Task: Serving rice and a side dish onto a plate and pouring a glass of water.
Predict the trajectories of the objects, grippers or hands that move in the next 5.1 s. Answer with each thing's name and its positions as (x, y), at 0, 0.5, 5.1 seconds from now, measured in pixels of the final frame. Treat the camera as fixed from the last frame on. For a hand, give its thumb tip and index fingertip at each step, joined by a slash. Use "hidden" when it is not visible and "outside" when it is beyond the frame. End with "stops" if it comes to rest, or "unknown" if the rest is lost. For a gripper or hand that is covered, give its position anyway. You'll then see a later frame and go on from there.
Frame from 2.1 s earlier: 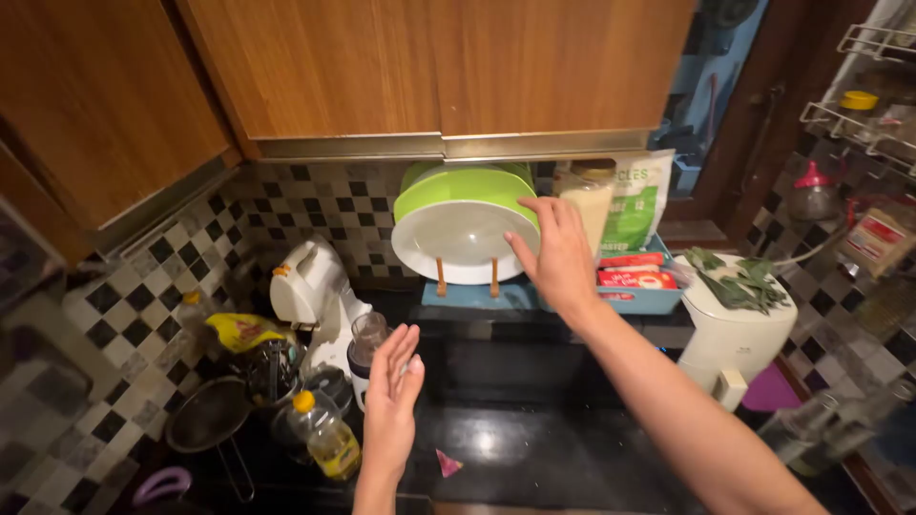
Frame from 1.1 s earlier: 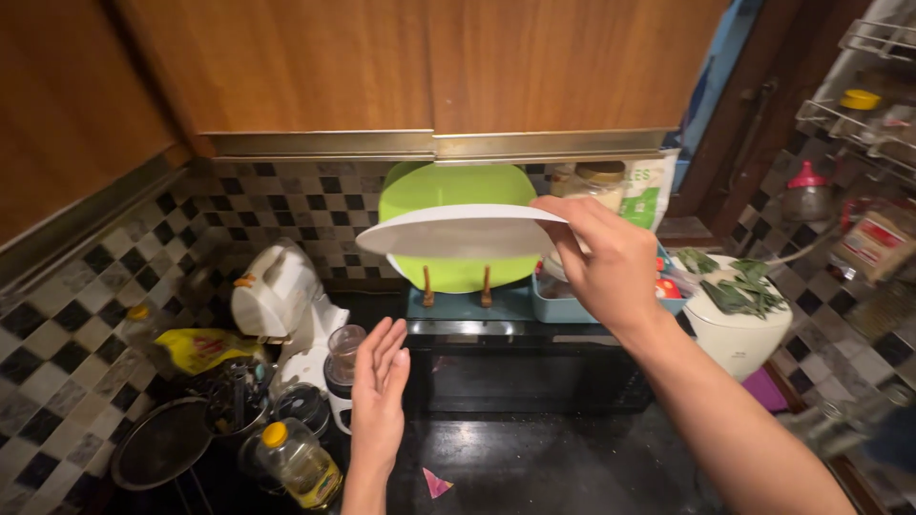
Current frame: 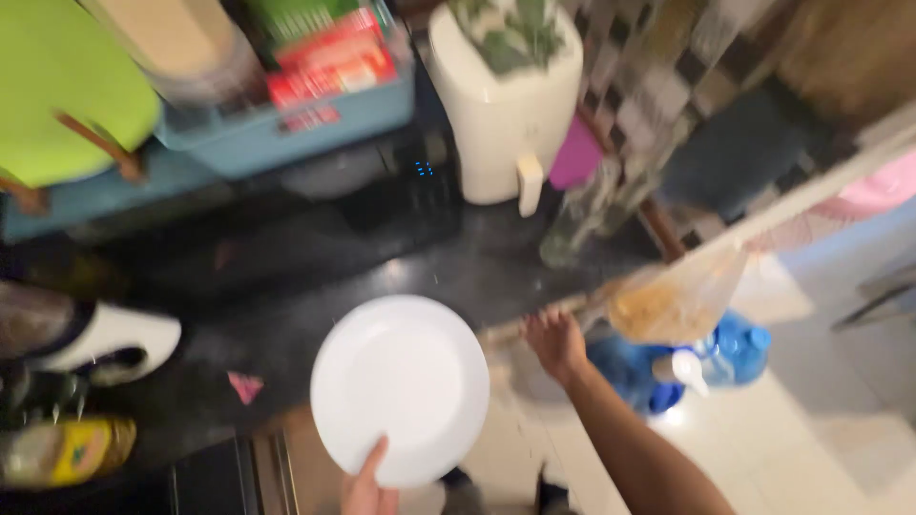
white dinner plate: (399, 389) (403, 429) hidden
cutlery drawer: (541, 318) (517, 306) (539, 328)
left hand: (381, 438)/(360, 409) (405, 487)/(381, 471) unknown
right hand: (560, 306)/(552, 320) (543, 298)/(518, 307) (473, 278)/(473, 261)

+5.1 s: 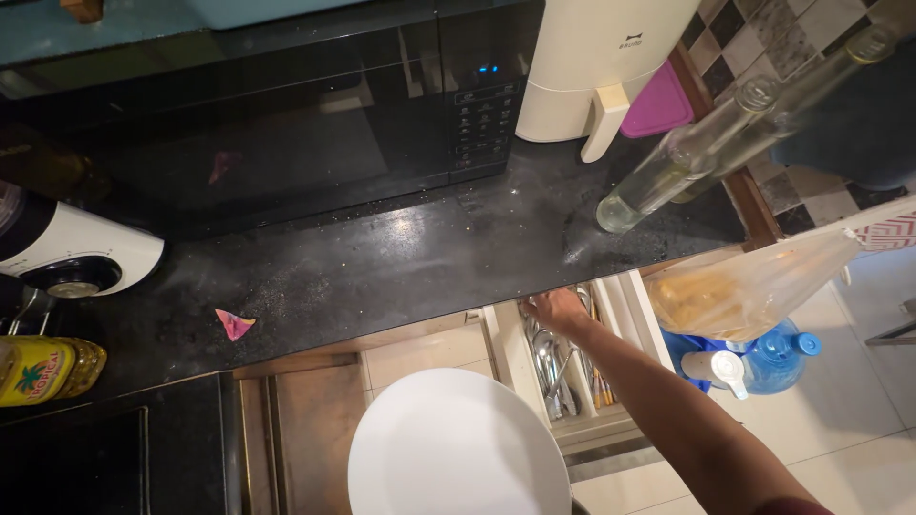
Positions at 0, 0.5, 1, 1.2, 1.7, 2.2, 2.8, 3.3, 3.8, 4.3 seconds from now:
white dinner plate: hidden hidden hidden (528, 507) outside outside outside (451, 477) (435, 463) (429, 440)
cutlery drawer: (575, 365) (575, 365) (575, 365) (575, 365) (575, 365) (575, 365) (575, 365) (596, 404) (581, 383) (591, 330)
right hand: (525, 303)/(529, 282) (594, 312)/(601, 310) (687, 397)/(682, 392) (612, 439)/(604, 438) (549, 472)/(538, 464) (528, 440)/(516, 434) (569, 471)/(552, 465) outside (605, 477)/(590, 463) (584, 367)/(578, 344)

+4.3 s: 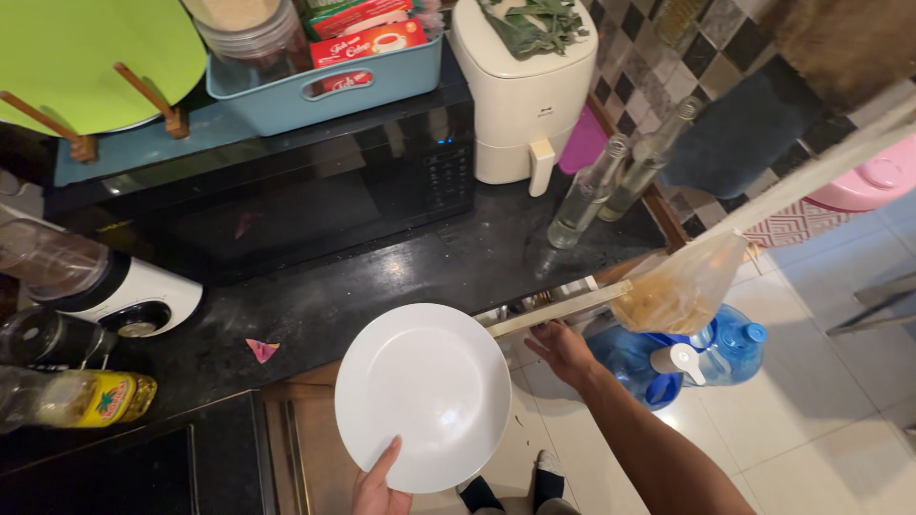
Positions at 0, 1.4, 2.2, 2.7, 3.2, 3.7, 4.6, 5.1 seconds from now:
white dinner plate: (422, 398) (469, 312) (462, 294) (462, 293) (467, 300) (476, 304) (528, 397) outside
metal spoon: hidden (363, 370) (341, 302) (343, 296) (365, 296) (326, 303) (296, 364) hidden
metal fork: hidden (380, 371) (324, 304) (320, 291) (346, 298) (335, 345) (335, 345) hidden
left hand: (397, 443)/(392, 419) (394, 389)/(395, 373) (344, 324)/(333, 333) (330, 312)/(331, 315) (343, 308)/(346, 309) (321, 318)/(317, 321) (448, 413)/(443, 379) outside/(695, 457)
right hand: (542, 333)/(536, 318) (527, 332)/(517, 330) (518, 310)/(512, 312) (517, 311)/(512, 312) (523, 319)/(517, 320) (529, 323)/(523, 323) (588, 408)/(573, 400) outside

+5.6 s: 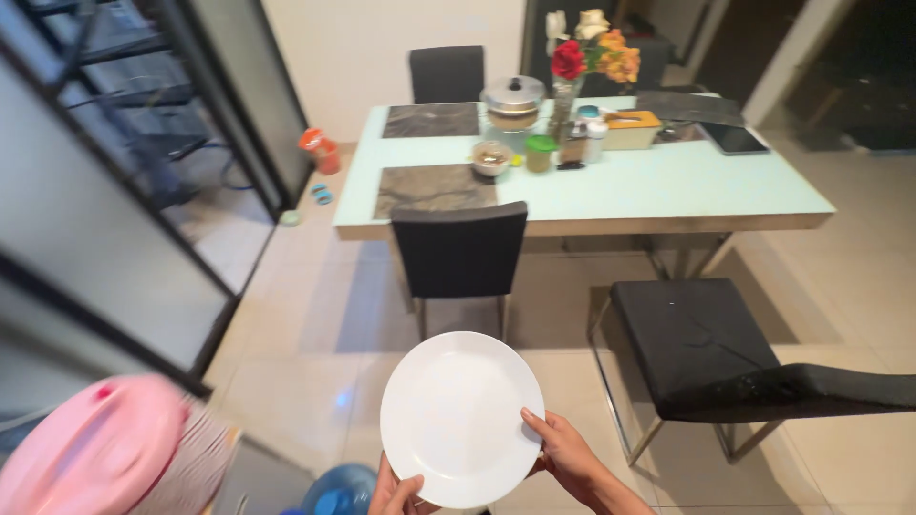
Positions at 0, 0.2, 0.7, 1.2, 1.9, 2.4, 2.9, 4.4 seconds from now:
white dinner plate: (462, 419) (476, 339) (465, 218) (445, 175) (441, 211) (446, 192) stops
dark marble-pattern placemat: (690, 109) (690, 109) (690, 109) (690, 109) (690, 109) (690, 109) (690, 109) (651, 141)
left hand: (419, 475)/(406, 431) (436, 385)/(424, 357) (436, 261)/(427, 249) (421, 207)/(413, 201) (420, 249)/(411, 248) (483, 203)/(478, 203) (580, 181)/(573, 184) (612, 176)/(603, 179)
right hand: (524, 409)/(508, 421) (529, 339)/(514, 351) (506, 227)/(496, 238) (475, 191)/(473, 195) (465, 222)/(469, 226) (507, 210)/(506, 216) (604, 186)/(599, 195) (633, 154)/(632, 154)

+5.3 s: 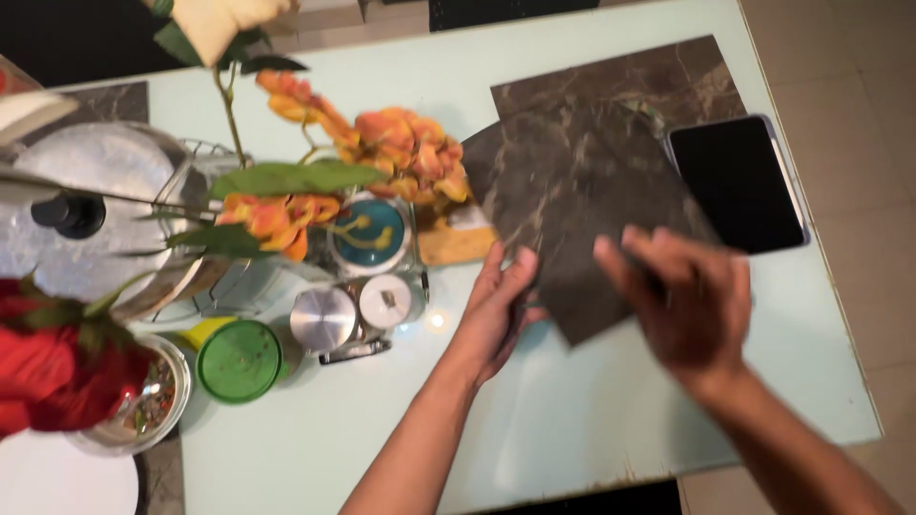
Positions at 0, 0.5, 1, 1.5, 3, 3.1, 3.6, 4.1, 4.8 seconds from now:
dark marble-pattern placemat: (590, 215) (563, 401) (589, 395) (551, 374) stops
metal pot lid with black knob: (83, 217) (83, 217) (83, 217) (83, 217) (74, 211) (72, 214) outside outside outside
left hand: (519, 262)/(513, 241) (473, 431)/(464, 394) (487, 435)/(460, 407) (391, 459)/(379, 442) (37, 502)/(68, 472) (33, 506)/(64, 475) outside outside outside/(4, 498)
right hand: (645, 275)/(602, 249) (529, 514)/(502, 456) (585, 428)/(618, 385) (563, 410)/(594, 375) (94, 200)/(113, 153) (92, 198)/(113, 155) outside outside outside

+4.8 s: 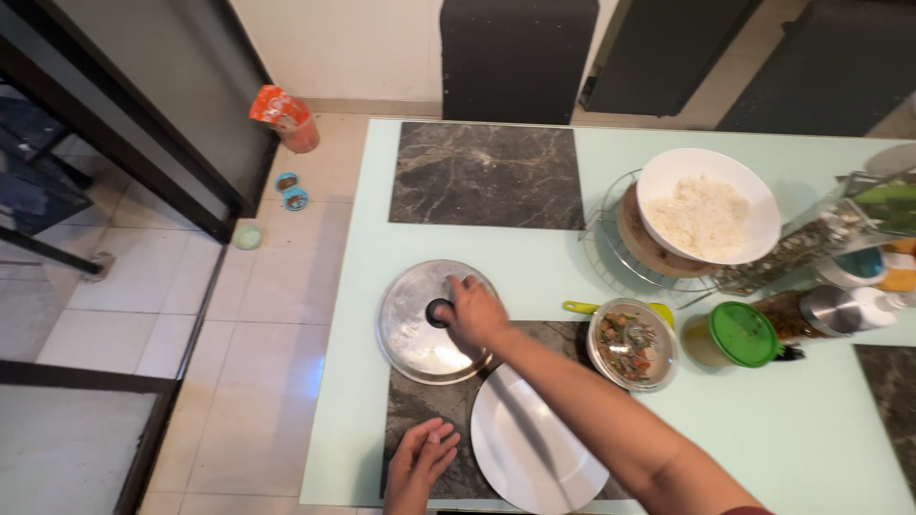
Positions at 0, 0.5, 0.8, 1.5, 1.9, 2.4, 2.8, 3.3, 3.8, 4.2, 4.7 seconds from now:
white dinner plate: (540, 439) (545, 436) (541, 433) (506, 365) (581, 299) (607, 307) (611, 303) stops
lime green serving spoon: (651, 312) (651, 312) (623, 297) (651, 223) (752, 209) (763, 208) (728, 208) (717, 213) (719, 217) (719, 221) (721, 227)
left hand: (431, 434)/(437, 423) (484, 446)/(463, 437) (481, 448)/(471, 440) (448, 390)/(437, 383) (513, 334)/(496, 316) (540, 337)/(521, 321) (540, 333)/(522, 319) stops
right hand: (446, 313)/(454, 278) (579, 305)/(578, 299) (561, 289)/(559, 284) (706, 227)/(714, 226) (746, 265)/(730, 244) (797, 211)/(774, 204) (751, 198)/(747, 202) (731, 216)/(730, 217) (717, 237)/(717, 225) stops

